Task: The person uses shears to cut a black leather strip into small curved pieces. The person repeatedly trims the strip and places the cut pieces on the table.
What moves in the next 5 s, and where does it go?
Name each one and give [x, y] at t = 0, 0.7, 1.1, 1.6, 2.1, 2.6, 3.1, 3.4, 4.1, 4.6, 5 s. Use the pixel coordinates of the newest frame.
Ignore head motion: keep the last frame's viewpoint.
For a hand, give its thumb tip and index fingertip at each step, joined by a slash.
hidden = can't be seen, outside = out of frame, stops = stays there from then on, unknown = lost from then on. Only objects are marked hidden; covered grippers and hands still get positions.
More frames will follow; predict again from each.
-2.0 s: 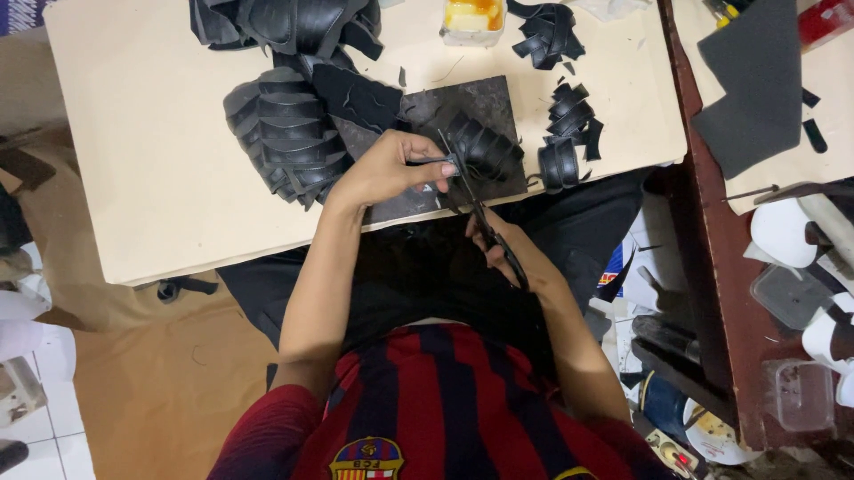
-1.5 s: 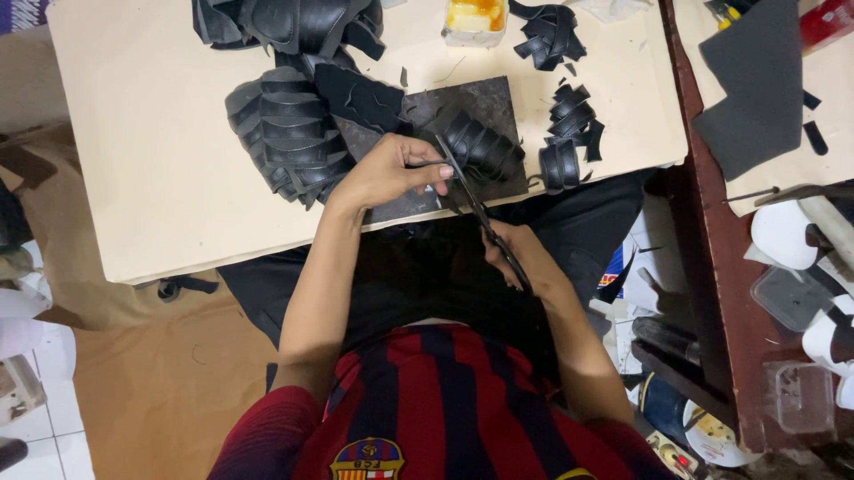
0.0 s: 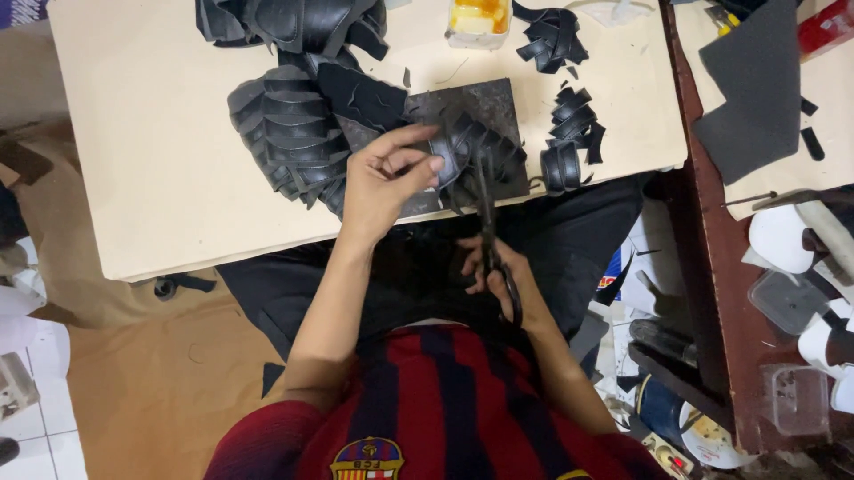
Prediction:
large black shears: [490, 240] [479, 237] [478, 240] [479, 236] [481, 229] [485, 222] [537, 184] [577, 165] [549, 204] [572, 235] [597, 244]
small black leather strip: [444, 160] [455, 171] [454, 173] [458, 173] [469, 184] [445, 175] [484, 210] [504, 199] [504, 122] [558, 109] [572, 95]
left hand: [442, 164]/[431, 134] [460, 187]/[450, 144] [454, 178]/[444, 142] [465, 187]/[454, 156] [474, 200]/[462, 166] [440, 171]/[446, 160] [483, 215]/[476, 219] [491, 202]/[492, 197] [487, 138]/[495, 127] [538, 116]/[542, 109] [553, 133]/[549, 110]
right hand: [491, 274]/[463, 246] [500, 283]/[457, 255] [489, 288]/[463, 277] [487, 258]/[460, 279] [477, 265]/[462, 274] [490, 269]/[465, 247] [482, 215]/[505, 206] [518, 192]/[546, 181] [560, 229]/[507, 221] [569, 259]/[528, 251] [595, 257]/[556, 246]

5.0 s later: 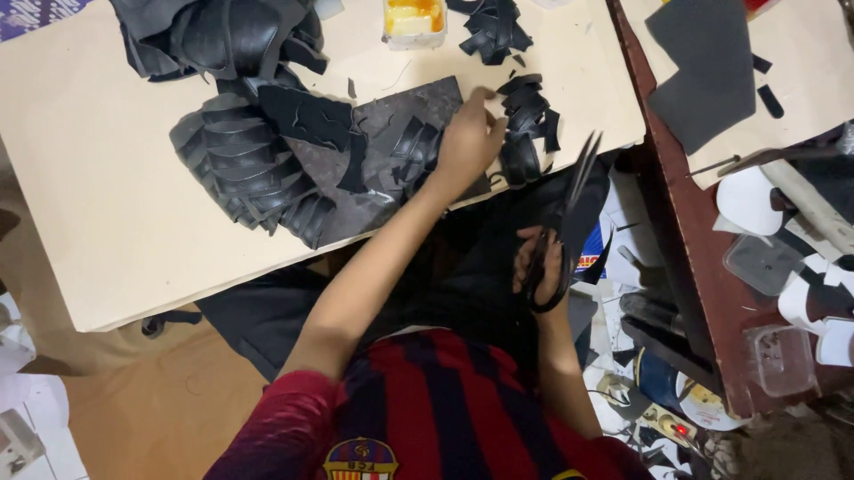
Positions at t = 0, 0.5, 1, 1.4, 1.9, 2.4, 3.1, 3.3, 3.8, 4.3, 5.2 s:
large black shears: [560, 227] [546, 138] [546, 147] [456, 251] [451, 251] [447, 253] [447, 254] [447, 254] [444, 250] [447, 242] [442, 201]
curved black leather piece: [519, 160] [513, 152] [462, 149] [408, 139] [408, 174] [400, 172] [401, 177] [400, 176] [400, 175] [411, 175] [406, 155]
left hand: [503, 119]/[496, 96] [459, 172]/[467, 158] [460, 174]/[459, 149] [404, 158]/[390, 130] [420, 198]/[408, 154] [412, 193]/[396, 151] [416, 198]/[399, 154] [418, 199]/[398, 156] [406, 181]/[392, 153] [423, 185]/[408, 151] [421, 165]/[399, 122]
right hand: [559, 241]/[522, 234] [515, 164]/[550, 155] [474, 170]/[504, 166] [458, 293]/[434, 265] [468, 301]/[433, 270] [461, 314]/[443, 280] [467, 303]/[426, 270] [470, 306]/[430, 270] [462, 307]/[432, 287] [460, 274]/[435, 275] [429, 214]/[440, 241]

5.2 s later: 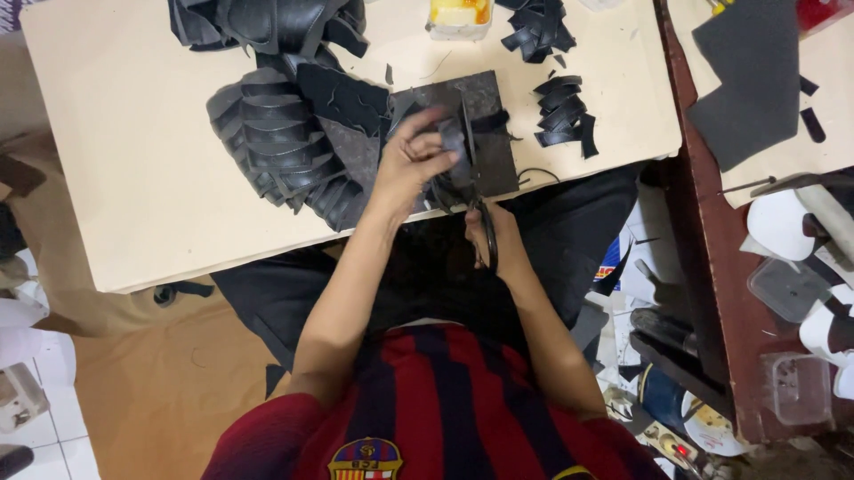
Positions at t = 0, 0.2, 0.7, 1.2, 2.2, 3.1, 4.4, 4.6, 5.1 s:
large black shears: [478, 193] [483, 198] [475, 232] [477, 235] [504, 209] [498, 219] [475, 241] stops
curved black leather piece: [451, 144] [444, 148] [430, 182] [431, 184] [434, 155] [438, 162] [444, 173] [446, 171] [452, 175]
left hand: [462, 156]/[445, 111] [436, 145]/[442, 145] [443, 194]/[442, 200] [443, 197]/[442, 204] [432, 154]/[430, 150] [439, 169]/[430, 133] [451, 190]/[440, 141] [453, 185]/[441, 143] [456, 184]/[446, 153]
right hand: [465, 205]/[471, 234] [482, 216]/[466, 228] [501, 271]/[456, 238] [505, 271]/[459, 238] [495, 232]/[488, 240] [501, 245]/[466, 219] [489, 289]/[457, 269] [494, 285]/[467, 273] [500, 279]/[457, 272]

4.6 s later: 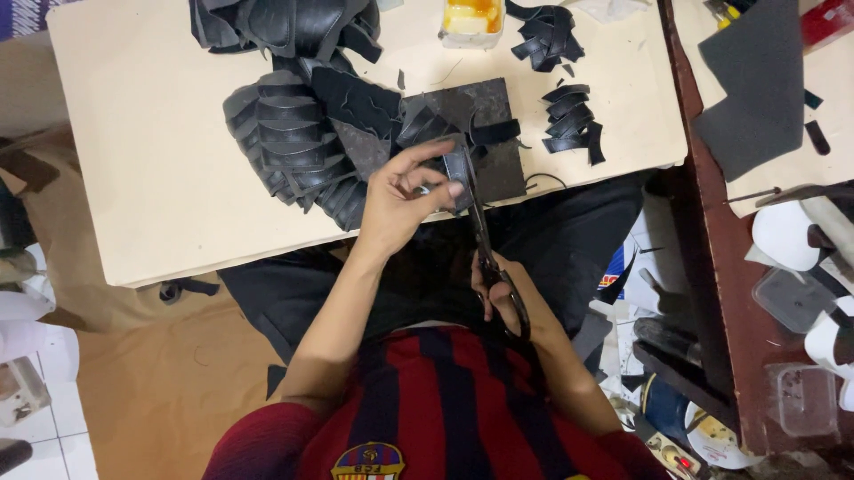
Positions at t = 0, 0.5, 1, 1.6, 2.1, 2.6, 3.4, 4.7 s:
large black shears: [483, 244] [484, 239] [486, 236] [474, 243] [476, 235] [498, 214] [644, 128] [504, 240]
curved black leather piece: [456, 175] [462, 179] [472, 189] [450, 179] [456, 192] [455, 188] [578, 138] [574, 74]
narrow black leather strip: [496, 133] [496, 133] [496, 133] [496, 133] [496, 133] [496, 133] [507, 123] [463, 185]
left hand: [463, 189]/[452, 148] [466, 187]/[456, 158] [474, 199]/[465, 167] [441, 190]/[450, 184] [456, 200]/[459, 207] [450, 191]/[448, 201] [513, 130]/[505, 118] [484, 205]/[479, 204]
right hand: [501, 288]/[474, 277] [507, 282]/[463, 275] [468, 279]/[461, 281] [485, 290]/[457, 258] [494, 284]/[454, 254] [491, 233]/[482, 247] [575, 135]/[613, 136] [517, 296]/[490, 250]

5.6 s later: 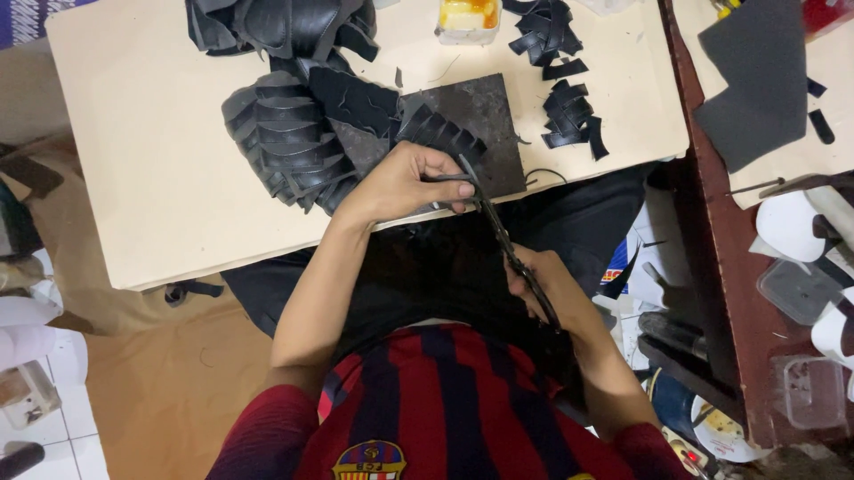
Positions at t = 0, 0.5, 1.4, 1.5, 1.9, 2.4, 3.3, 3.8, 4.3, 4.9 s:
large black shears: [503, 240] [551, 183] [484, 235] [484, 236] [483, 237] [486, 236] [484, 227] [476, 232] [479, 231] [526, 166]
narrow black leather strip: [451, 179] [456, 145] [453, 162] [454, 164] [451, 163] [455, 164] [458, 170] [453, 175] [450, 183] [442, 201]
left hand: [475, 199]/[472, 196] [448, 155]/[445, 149] [459, 174]/[446, 135] [463, 181]/[452, 142] [460, 184]/[447, 145] [468, 186]/[450, 132] [462, 176]/[434, 118] [457, 190]/[454, 182] [462, 190]/[459, 185] [446, 176]/[443, 149]
right hand: [509, 289]/[495, 270] [497, 221]/[501, 214] [492, 275]/[461, 245] [493, 277]/[459, 246] [505, 280]/[462, 257] [490, 286]/[478, 280] [459, 256]/[473, 270] [494, 282]/[458, 245] [494, 276]/[465, 263] [459, 214]/[484, 202]

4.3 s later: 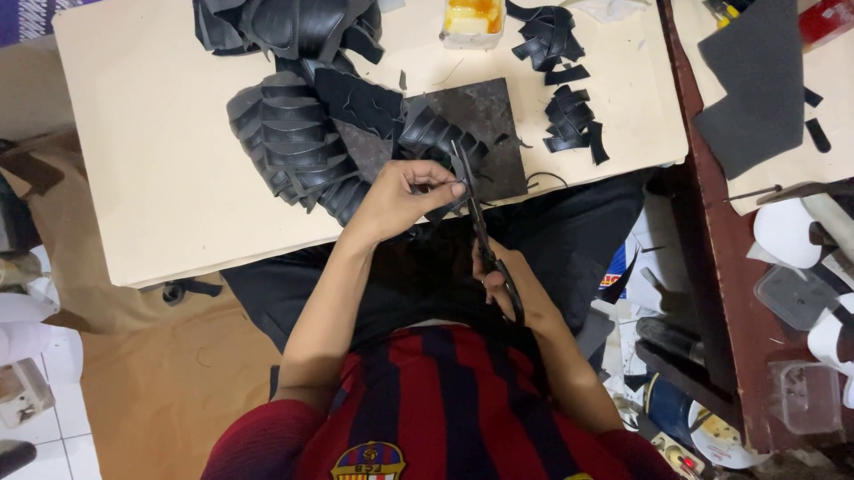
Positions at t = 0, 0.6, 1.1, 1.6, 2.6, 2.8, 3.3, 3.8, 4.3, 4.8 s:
large black shears: [482, 233] [528, 169] [493, 233] [474, 246] [477, 241] [478, 241] [482, 241] [480, 228] [503, 197] [570, 168]
narrow black leather strip: [455, 184] [446, 202] [423, 139] [451, 176] [453, 166] [456, 171] [468, 181] [466, 178] [456, 163] [482, 186]
left hand: [465, 192]/[462, 187] [450, 178]/[447, 152] [434, 158]/[419, 120] [455, 197]/[455, 143] [447, 167]/[434, 130] [455, 173]/[447, 147] [469, 193]/[463, 166] [470, 186]/[463, 158] [453, 163]/[438, 134] [458, 163]/[462, 167]
right hand: [496, 278]/[466, 265] [461, 216]/[487, 205] [486, 273]/[464, 237] [499, 294]/[449, 264] [486, 290]/[469, 287] [497, 293]/[460, 283] [469, 258]/[456, 276] [486, 257]/[462, 269] [499, 207]/[485, 222] [506, 198]/[531, 198]

